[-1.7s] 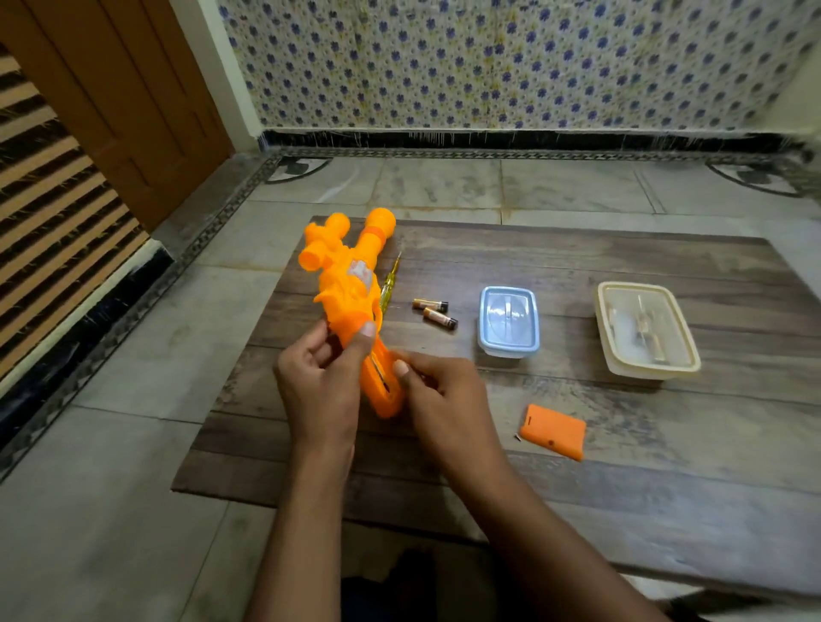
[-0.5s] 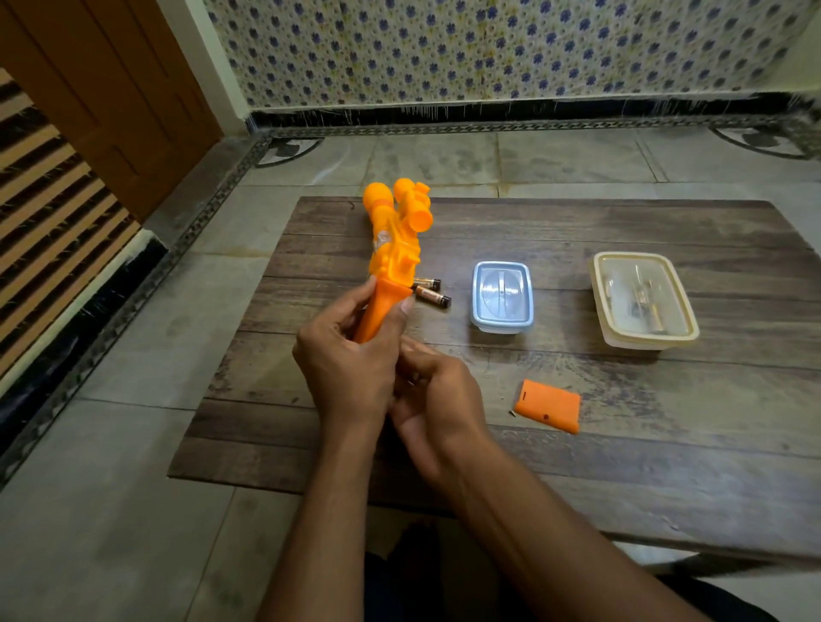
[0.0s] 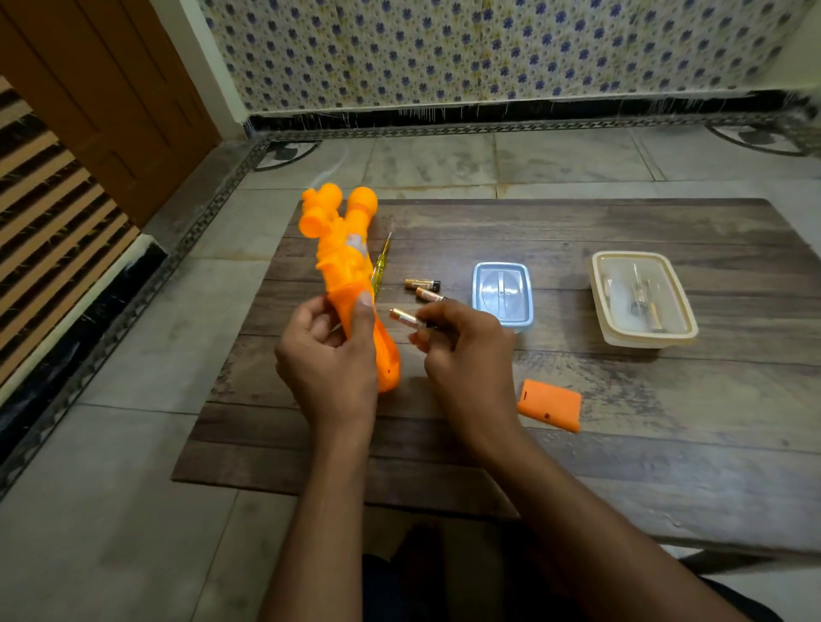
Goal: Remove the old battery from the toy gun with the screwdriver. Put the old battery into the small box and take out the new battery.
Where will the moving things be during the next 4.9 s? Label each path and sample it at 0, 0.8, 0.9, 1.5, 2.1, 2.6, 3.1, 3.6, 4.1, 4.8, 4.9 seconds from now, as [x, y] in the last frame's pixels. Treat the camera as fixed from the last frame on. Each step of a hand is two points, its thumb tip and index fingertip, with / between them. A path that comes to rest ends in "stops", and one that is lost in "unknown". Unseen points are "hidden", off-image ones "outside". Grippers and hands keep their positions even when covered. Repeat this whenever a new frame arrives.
orange toy gun: [346, 267] [320, 315] stops
small white plastic box: [505, 312] [505, 312] [505, 312] [505, 300] [504, 288] [431, 280] [410, 306] [398, 304] stops
small blue lid: [503, 292] [503, 292] [503, 292] [501, 282] [499, 271] [431, 253] [412, 280] [401, 278] [398, 284] [397, 277] [405, 277]
left hand: [362, 296]/[346, 298] [351, 340]/[332, 371] [349, 344]/[325, 378] [370, 324]/[350, 333] [443, 306]/[450, 295] [411, 291]/[417, 274] [391, 288]/[414, 277] [384, 285]/[376, 263] [366, 287]/[395, 281] [365, 283]/[392, 275] [368, 285]/[395, 281]
right hand: [426, 337]/[414, 316] [428, 332]/[421, 339] [429, 332]/[421, 338] [466, 307]/[468, 300] [487, 283]/[506, 265] [467, 289]/[458, 258] [449, 309]/[442, 290] [441, 313]/[435, 294] [437, 315]/[432, 292] [470, 307]/[438, 289] [480, 302]/[448, 278]

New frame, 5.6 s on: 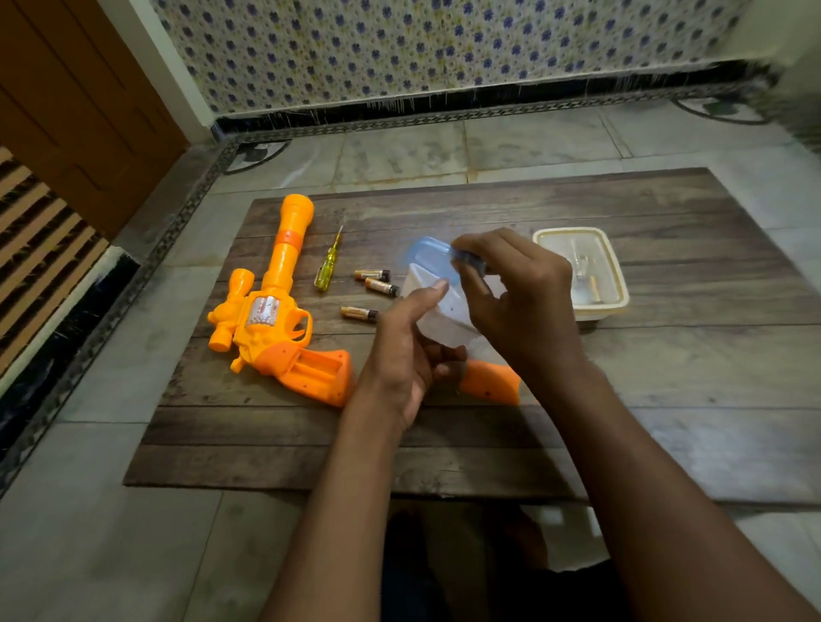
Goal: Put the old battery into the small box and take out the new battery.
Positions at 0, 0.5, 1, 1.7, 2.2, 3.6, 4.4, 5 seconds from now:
small white plastic box: [440, 312] [455, 296] [450, 295] [453, 296] [453, 296] [455, 296] [469, 298] [465, 302]
small blue lid: [439, 255] [465, 242] [446, 230] [407, 235] [417, 232] stops
left hand: [444, 284]/[461, 294] [436, 289]/[452, 323] [418, 290]/[431, 297] [390, 294]/[400, 281] [360, 302]/[400, 238] [425, 284]/[414, 267] [472, 281]/[456, 279] [462, 297]/[467, 274]
right hand: [468, 258]/[463, 244] [500, 244]/[497, 236] [476, 233]/[467, 230] [422, 246]/[415, 234] [450, 323]/[453, 297] [474, 289]/[483, 265] [488, 293]/[487, 283] [488, 300]/[483, 298]

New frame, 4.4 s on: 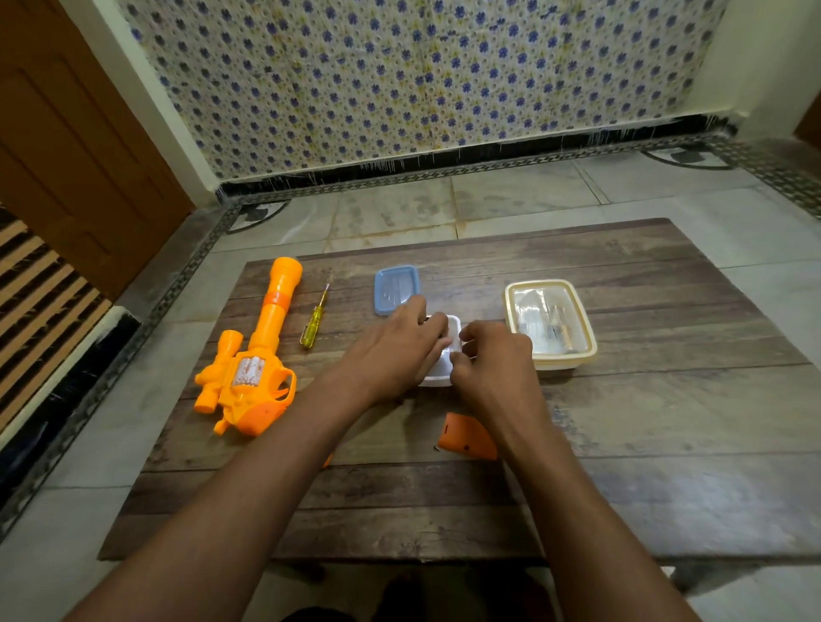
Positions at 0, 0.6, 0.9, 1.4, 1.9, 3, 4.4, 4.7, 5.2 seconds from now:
small white plastic box: [444, 353] [440, 356] [431, 350] [430, 350] [436, 347] [430, 352] [426, 340] [432, 344] [420, 348]
small blue lid: [396, 289] [396, 289] [404, 280] [405, 302] [398, 312] [432, 337] [430, 331] [435, 336] [426, 340]
left hand: [447, 335]/[433, 334] [440, 350]/[442, 328] [403, 311]/[413, 302] [408, 319]/[395, 319] [420, 325]/[371, 301] [431, 329]/[410, 346] [409, 297]/[422, 349] [425, 283]/[442, 325] [396, 284]/[418, 335]
right hand: [462, 347]/[461, 337] [462, 354]/[458, 352] [457, 349]/[460, 337] [455, 349]/[460, 340] [460, 348]/[469, 333] [444, 332]/[458, 330] [447, 297]/[450, 347] [460, 284]/[455, 341] [447, 289]/[448, 351]

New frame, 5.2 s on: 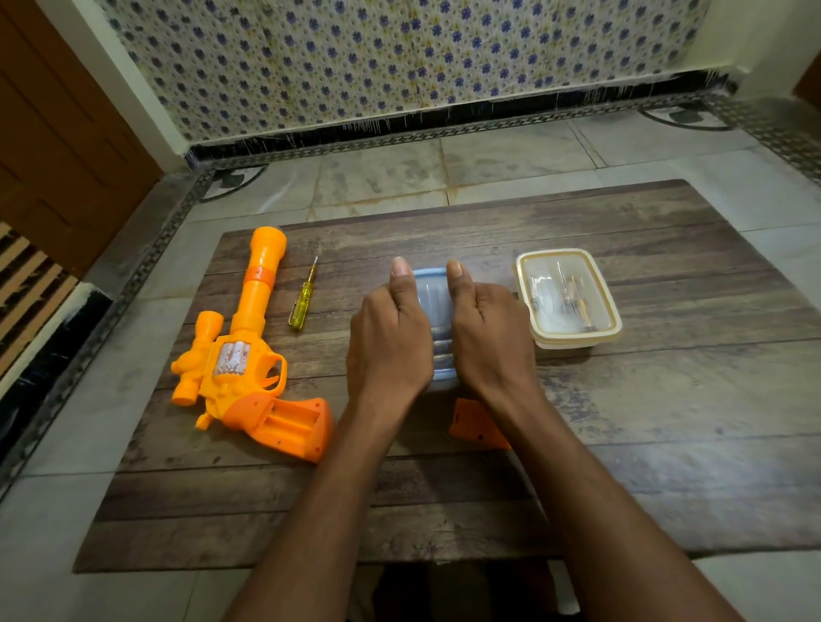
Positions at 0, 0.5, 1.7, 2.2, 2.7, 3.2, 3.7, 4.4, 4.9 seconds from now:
small white plastic box: [439, 336] [436, 310] [452, 264] stops
small blue lid: [437, 322] [434, 294] [450, 254] stops
large white plastic box: [567, 308] [567, 308] [543, 296] [424, 283] [396, 299] [397, 300] [383, 299] [406, 322] [415, 317]
beige translucent lid: [568, 295] [568, 295] [544, 278] [434, 258] [400, 267] [401, 267] [388, 268] [469, 250] [534, 269]
left hand: [399, 256]/[425, 314] [420, 295]/[399, 286] [426, 292]/[419, 289] [392, 255]/[430, 261] [353, 251]/[392, 267] [355, 251]/[403, 272] [343, 250]/[396, 268] [378, 271]/[413, 283] [384, 280]/[433, 291]
right hand: [458, 261]/[461, 332] [455, 299]/[468, 280] [514, 312]/[548, 263] [434, 295]/[449, 255] [410, 300]/[414, 265] [409, 301]/[418, 267] [437, 313]/[424, 275] [535, 252]/[527, 242] [587, 282]/[571, 260]

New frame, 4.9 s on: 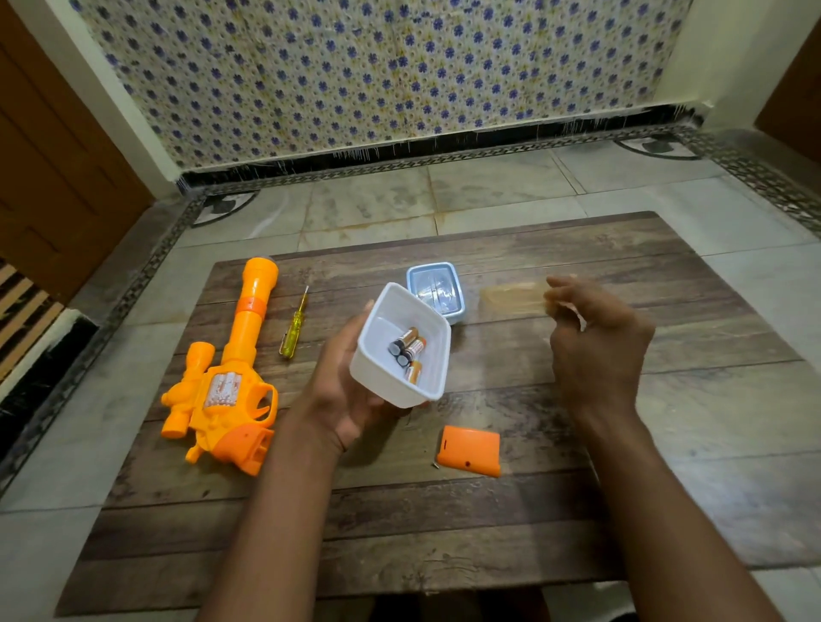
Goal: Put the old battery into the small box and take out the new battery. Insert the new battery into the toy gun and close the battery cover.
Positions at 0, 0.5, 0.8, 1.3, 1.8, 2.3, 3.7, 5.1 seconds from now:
orange toy gun: [227, 398] [227, 398] [227, 398] [227, 398] [227, 398] [227, 398] [227, 398] [245, 375]
large white plastic box: [403, 348] [410, 346] [418, 346] [509, 326] [489, 329] [508, 373] [542, 370] [542, 370]
gold and white AA battery: [413, 372] [418, 367] [425, 367] [499, 355] [568, 343] [604, 336] [428, 367] [322, 409]
gold and white AA battery: [403, 342] [405, 339] [412, 340] [491, 351] [565, 361] hidden [468, 368] [360, 389]
gold and white AA battery: [410, 353] [413, 351] [420, 352] [503, 355] [584, 358] hidden hidden hidden
left hand: [373, 311]/[420, 322] [376, 303]/[426, 317] [387, 301]/[432, 319] [517, 273]/[495, 272] [459, 276]/[488, 292] [534, 337]/[504, 320] [324, 360]/[318, 357] [275, 368]/[190, 388]
right hand: [564, 311]/[549, 291] [547, 338]/[533, 301] [536, 347]/[521, 320] [524, 298]/[482, 305] [555, 325]/[547, 306] [584, 325]/[580, 317] [431, 362]/[426, 376] [326, 390]/[324, 406]

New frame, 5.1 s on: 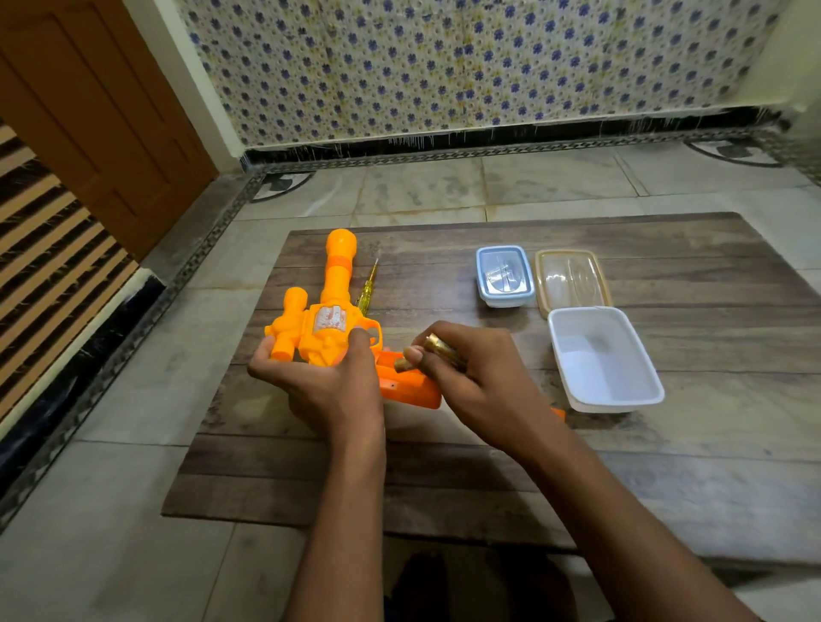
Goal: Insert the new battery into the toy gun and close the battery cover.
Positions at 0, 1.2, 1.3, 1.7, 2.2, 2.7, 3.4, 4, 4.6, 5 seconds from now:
gold and white AA battery: [407, 363] [410, 377] [404, 379] [387, 372] [391, 378] [393, 380] hidden hidden hidden hidden
gold and white AA battery: [443, 349] hidden hidden [489, 309] [436, 342] [437, 360] [402, 370] [405, 372] [409, 380] [409, 379]
left hand: [360, 324]/[284, 334] [368, 338]/[343, 348] [370, 338]/[346, 342] [360, 336]/[341, 340] [363, 338]/[330, 344] [365, 341]/[333, 349] [363, 338]/[338, 340] [367, 339]/[342, 341] [367, 341]/[338, 351] [367, 340]/[336, 352]
right hand: [413, 345]/[407, 361] [401, 361]/[397, 339] [401, 379]/[392, 353] [458, 296]/[459, 339] [437, 329]/[419, 340] [410, 361]/[422, 369] [407, 362]/[431, 327] [414, 360]/[448, 376] [466, 351]/[475, 321] [461, 328]/[482, 323]

